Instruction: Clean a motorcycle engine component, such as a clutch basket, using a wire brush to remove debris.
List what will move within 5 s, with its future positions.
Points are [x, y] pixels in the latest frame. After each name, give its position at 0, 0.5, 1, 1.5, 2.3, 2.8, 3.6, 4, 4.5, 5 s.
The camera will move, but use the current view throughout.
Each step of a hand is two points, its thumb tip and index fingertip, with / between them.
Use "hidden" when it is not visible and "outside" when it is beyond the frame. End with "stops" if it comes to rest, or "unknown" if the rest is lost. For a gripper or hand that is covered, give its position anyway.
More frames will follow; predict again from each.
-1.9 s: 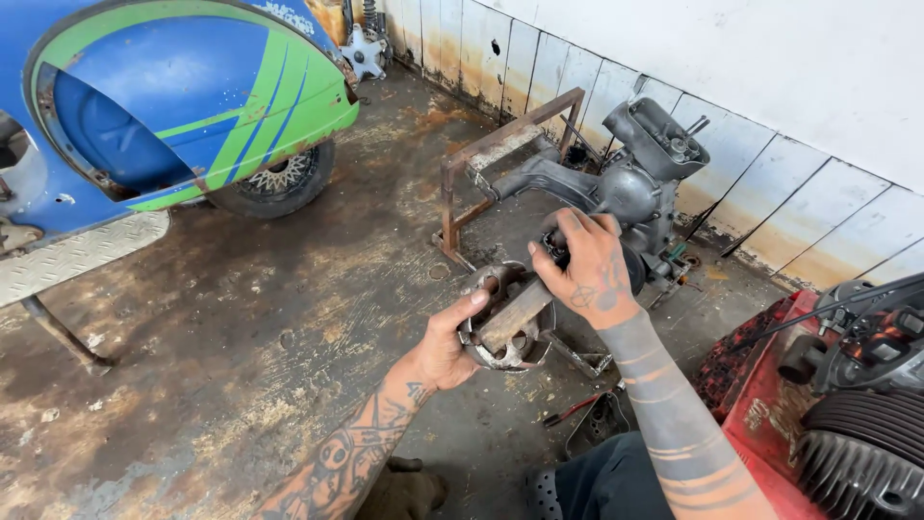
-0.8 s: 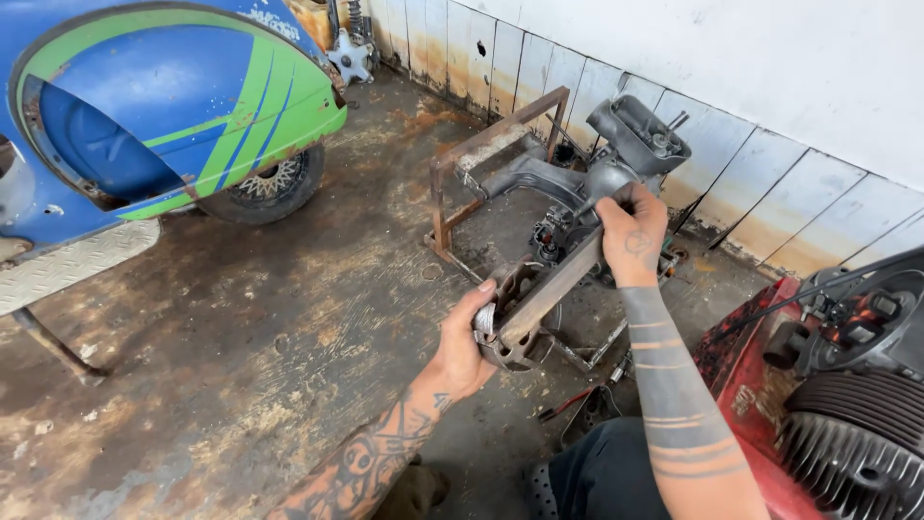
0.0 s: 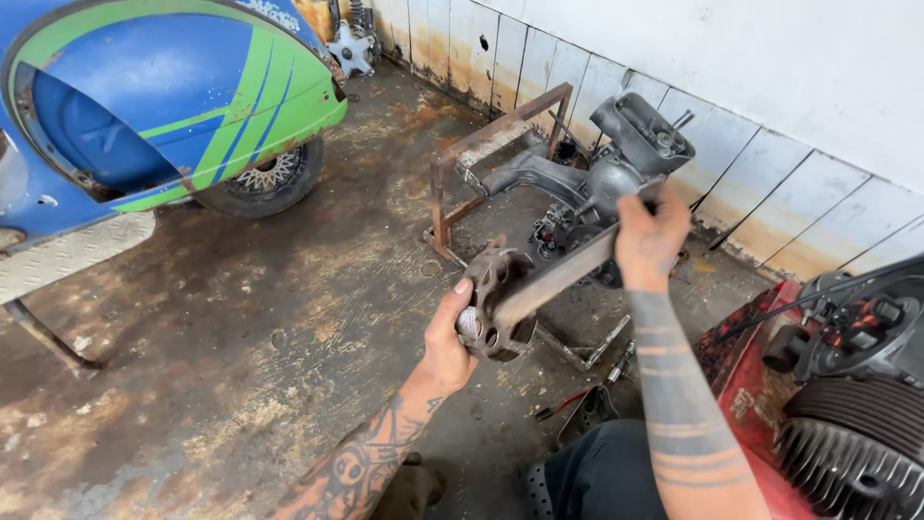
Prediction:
round perforated metal clutch basket: [497, 303] [461, 292] [393, 269] [382, 268] [405, 270] [399, 269] [372, 269] [371, 274] stops
wooden-handled wire brush: [575, 263] [535, 283] [479, 295] [457, 285] [466, 274] [472, 272] [462, 308] [489, 293] [487, 290] [486, 278]
left hand: [465, 283]/[497, 241] [408, 253]/[455, 240] [324, 254]/[373, 238] [316, 250]/[356, 233] [331, 247]/[391, 238] [327, 259]/[376, 247] [296, 256]/[349, 231] [344, 266]/[388, 226] [309, 266]/[363, 232] [307, 265]/[362, 236]
right hand: [630, 205]/[630, 211] [571, 196]/[591, 225] [527, 307]/[516, 258] [496, 322]/[475, 283] [504, 317]/[486, 279] [511, 319]/[492, 280] [497, 353]/[480, 305] [531, 325]/[508, 296] [524, 330]/[510, 284] [530, 319]/[514, 276]

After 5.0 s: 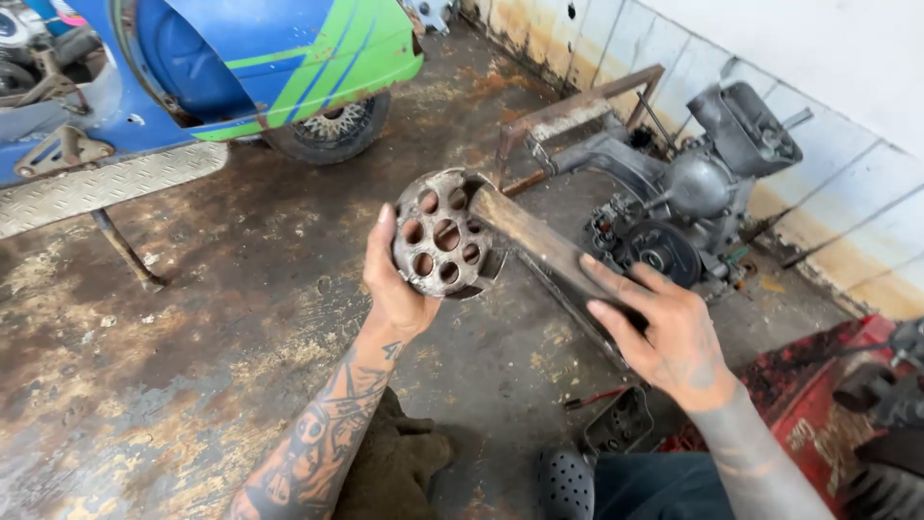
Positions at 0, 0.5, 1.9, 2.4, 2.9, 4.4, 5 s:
round perforated metal clutch basket: [449, 234] [458, 243] [469, 244] [463, 242] [447, 235] [488, 259] [519, 250]
wooden-handled wire brush: [556, 257] [551, 260] [523, 282] [526, 284] [529, 286] [722, 186] [683, 197]
left hand: [384, 212]/[440, 193] [391, 197]/[444, 194] [410, 208]/[464, 208] [400, 212]/[441, 221] [377, 212]/[433, 209] [439, 194]/[493, 196] [453, 217]/[490, 204]
right hand: [594, 307]/[586, 260] [581, 313]/[574, 276] [552, 330]/[547, 287] [552, 336]/[550, 287] [556, 334]/[552, 286] [682, 244]/[663, 239] [574, 246]/[611, 247]

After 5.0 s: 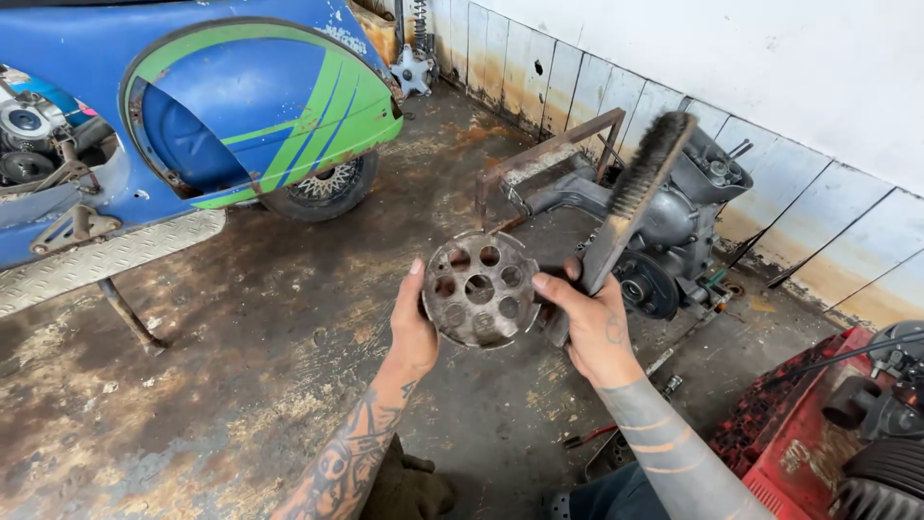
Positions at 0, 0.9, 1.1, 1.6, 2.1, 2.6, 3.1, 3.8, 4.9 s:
round perforated metal clutch basket: [481, 289] [493, 302] [488, 304] [497, 307] [504, 306] [513, 312] [524, 310] [526, 301] [509, 302]
wooden-handled wire brush: [621, 225] [624, 228] [613, 230] [634, 221] [637, 217] [641, 217] [653, 223] [685, 236] [656, 227]
left hand: [416, 266]/[452, 249] [497, 288]/[481, 284] [512, 287]/[481, 289] [500, 279]/[480, 289] [494, 292]/[482, 270] [506, 327]/[500, 273] [502, 338]/[490, 257] [501, 334]/[500, 266] [456, 292]/[471, 231]
right hand: [530, 280]/[565, 277] [536, 280]/[574, 287] [523, 287]/[561, 295] [538, 284]/[576, 289] [544, 273]/[582, 282] [552, 276]/[588, 283] [560, 269]/[600, 279] [576, 270]/[614, 282] [559, 281]/[601, 285]

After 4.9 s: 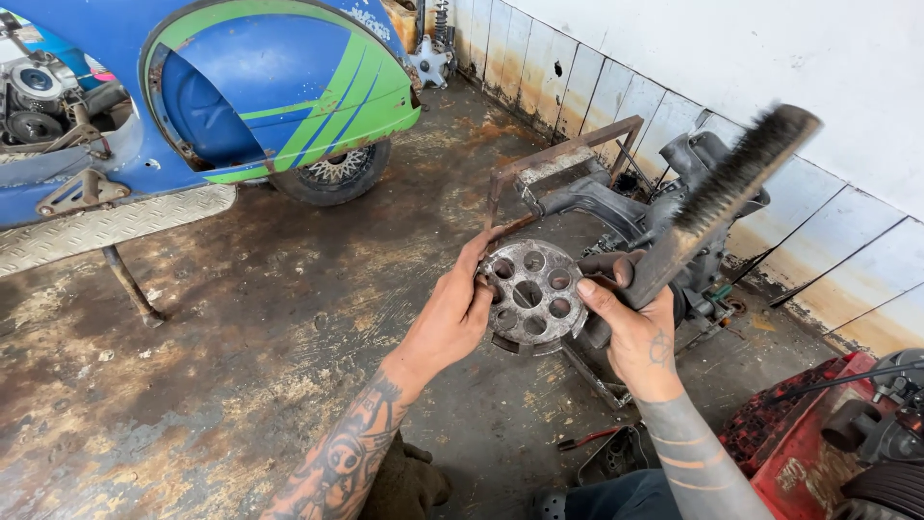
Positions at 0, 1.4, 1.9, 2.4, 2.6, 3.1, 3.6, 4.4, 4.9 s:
round perforated metal clutch basket: [531, 296] [491, 290] [486, 286] [441, 252] [442, 254] [440, 251] [447, 253] [428, 255] [436, 254]
wooden-handled wire brush: [687, 231] [637, 252] [620, 250] [489, 295] [492, 292] [485, 271] [500, 272] [510, 279] [535, 303]
left hand: [479, 281]/[499, 222] [469, 254]/[453, 211] [420, 220]/[474, 233] [375, 240]/[408, 225] [375, 242]/[415, 225] [373, 241]/[413, 233] [386, 236]/[431, 221] [361, 237]/[403, 233] [387, 237]/[432, 225]
right hand: [583, 278]/[625, 285] [551, 314]/[593, 309] [538, 300]/[573, 306] [532, 358]/[546, 308] [537, 346]/[537, 300] [521, 321]/[514, 280] [526, 318]/[522, 281] [537, 326]/[533, 288] [567, 345]/[553, 304]

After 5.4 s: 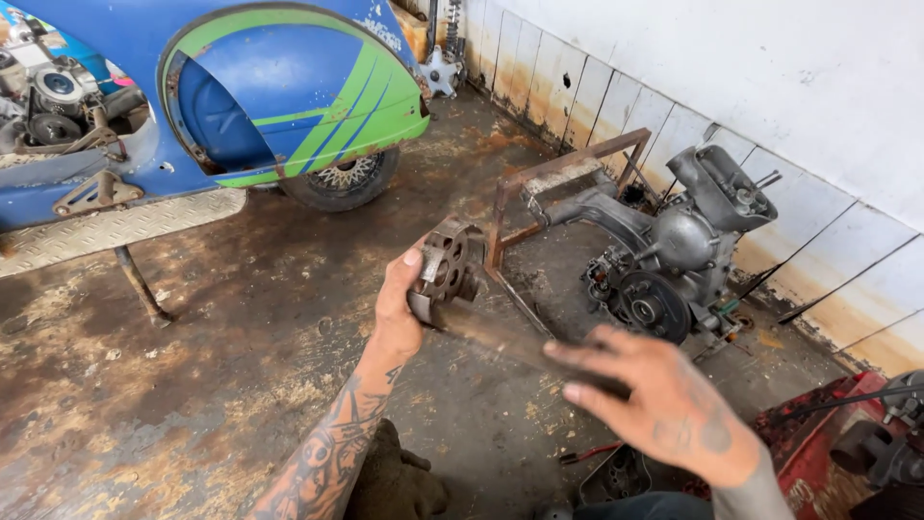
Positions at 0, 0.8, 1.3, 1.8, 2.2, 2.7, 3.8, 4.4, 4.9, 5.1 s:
round perforated metal clutch basket: [448, 273] [451, 273] [458, 277] [488, 299] [497, 300] [470, 278] [459, 279] [459, 280] [467, 291] [464, 293]
wooden-handled wire brush: [528, 351] [487, 316] [498, 306] [542, 305] [557, 300] [512, 294] [519, 289] [522, 291] [541, 281] [547, 290]
left hand: [414, 256]/[454, 226] [392, 237]/[443, 235] [410, 247]/[454, 244] [442, 244]/[491, 248] [454, 258]/[506, 264] [409, 244]/[469, 232] [405, 246]/[448, 241] [409, 244]/[438, 250] [423, 246]/[456, 254] [428, 226]/[443, 265]
right hand: [565, 389]/[547, 348] [519, 369]/[504, 336] [527, 341]/[519, 308] [583, 302]/[580, 295] [598, 299]/[615, 295] [553, 305]/[571, 309] [547, 334]/[551, 286] [552, 332]/[548, 285] [574, 309]/[578, 281] [580, 312]/[581, 298]

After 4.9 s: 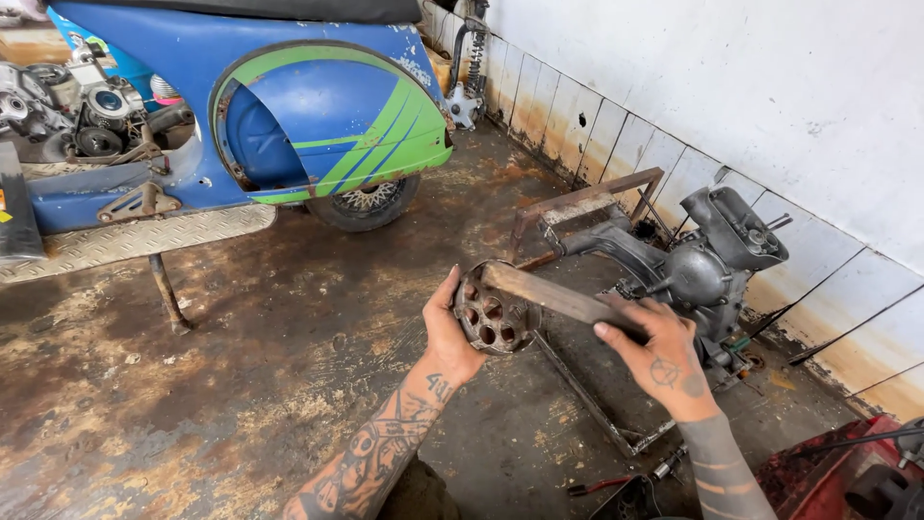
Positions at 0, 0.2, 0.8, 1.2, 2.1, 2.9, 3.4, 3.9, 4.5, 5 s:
round perforated metal clutch basket: [497, 308] [498, 309] [523, 351] [522, 395] [525, 382] [527, 374] [528, 371] [521, 372] [508, 361] [507, 362]
wooden-handled wire brush: [566, 302] [572, 312] [594, 313] [575, 365] [583, 351] [594, 335] [593, 336] [574, 354] [569, 339] [559, 358]
left hand: [458, 264]/[487, 272] [467, 245]/[479, 281] [492, 292]/[526, 303] [493, 341]/[532, 360] [478, 341]/[520, 343] [477, 340]/[508, 336] [464, 325]/[533, 321] [471, 335]/[518, 329] [456, 336]/[482, 330] [452, 334]/[489, 325]
right hand: [598, 331]/[602, 304] [604, 333]/[604, 320] [631, 276]/[649, 304] [604, 310]/[620, 332] [623, 306]/[624, 320] [645, 298]/[642, 316] [645, 297]/[651, 303] [618, 316]/[617, 316] [619, 306]/[615, 326] [615, 319]/[621, 338]

